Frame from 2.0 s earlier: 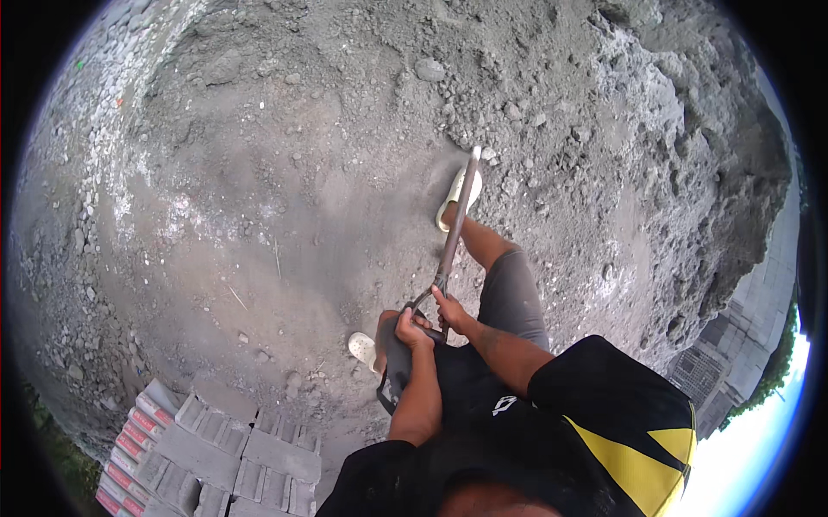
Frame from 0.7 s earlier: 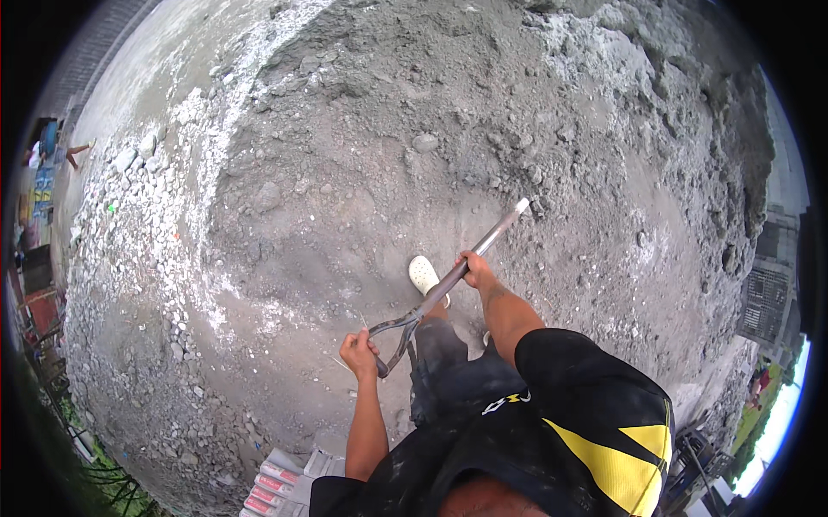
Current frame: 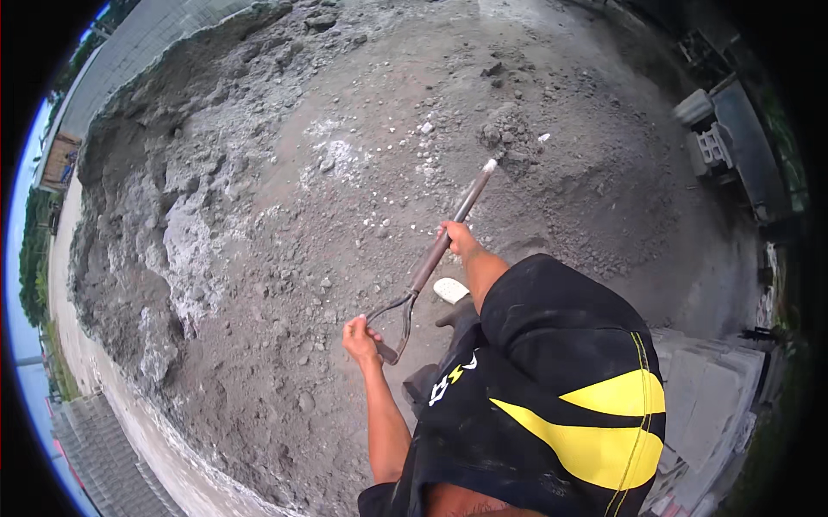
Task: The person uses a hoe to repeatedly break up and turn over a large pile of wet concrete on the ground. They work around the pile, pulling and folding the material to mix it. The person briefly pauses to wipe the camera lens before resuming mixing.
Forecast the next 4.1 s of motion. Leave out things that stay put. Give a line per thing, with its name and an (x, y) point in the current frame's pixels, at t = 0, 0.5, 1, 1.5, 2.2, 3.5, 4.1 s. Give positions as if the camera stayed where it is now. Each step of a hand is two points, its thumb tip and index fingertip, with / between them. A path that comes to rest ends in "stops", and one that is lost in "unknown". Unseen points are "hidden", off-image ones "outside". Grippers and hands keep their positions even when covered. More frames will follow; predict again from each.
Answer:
metal shovel with D-handle: (448, 238) (435, 244) (339, 424) (266, 431) (273, 403) (319, 412) (381, 319)
left hand: (364, 325)/(366, 327) (397, 291)/(386, 274) (388, 498)/(377, 494) (285, 448)/(284, 448) (338, 425)/(339, 425) (387, 478)/(388, 482) (340, 404)/(336, 407)
right hand: (440, 226)/(439, 229) (432, 236)/(430, 241) (353, 414)/(358, 409) (287, 448)/(283, 433) (298, 417)/(297, 408) (318, 404)/(321, 404) (386, 287)/(388, 289)

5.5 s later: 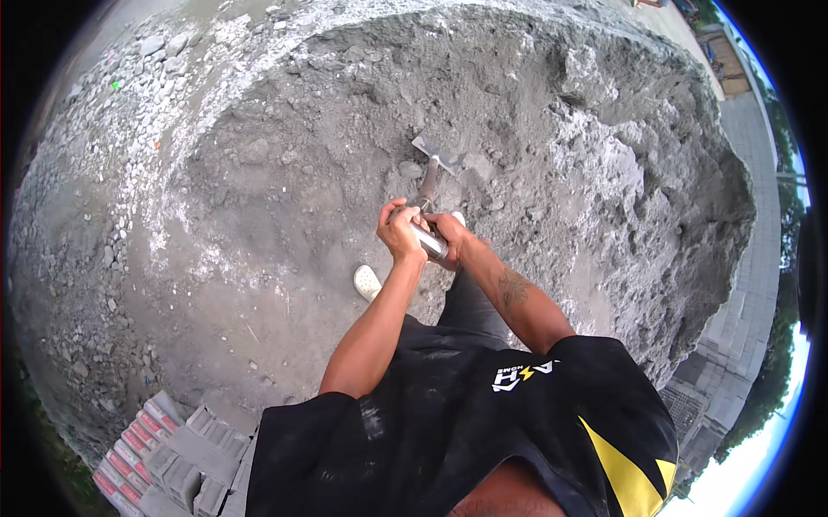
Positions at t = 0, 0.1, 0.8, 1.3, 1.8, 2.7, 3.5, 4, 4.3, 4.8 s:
metal shovel with D-handle: (427, 193) (421, 187) (408, 195) (404, 215) (389, 250) (493, 499) (388, 340) (365, 167) (356, 142) (345, 172)
left hand: (409, 215)/(398, 205) (410, 205)/(399, 197) (361, 258)/(362, 261) (358, 295)/(356, 294) (300, 318)/(295, 319) (492, 495)/(499, 494) (349, 438)/(344, 439) (347, 195)/(345, 206) (328, 160)/(326, 171) (292, 237)/(292, 239)
right hand: (421, 219)/(411, 227) (419, 213)/(413, 218) (413, 203)/(426, 215) (404, 209)/(405, 211) (395, 230)/(394, 232) (494, 485)/(497, 487) (381, 301)/(381, 303) (356, 205)/(355, 211) (345, 182)/(347, 182) (373, 171)/(383, 184)

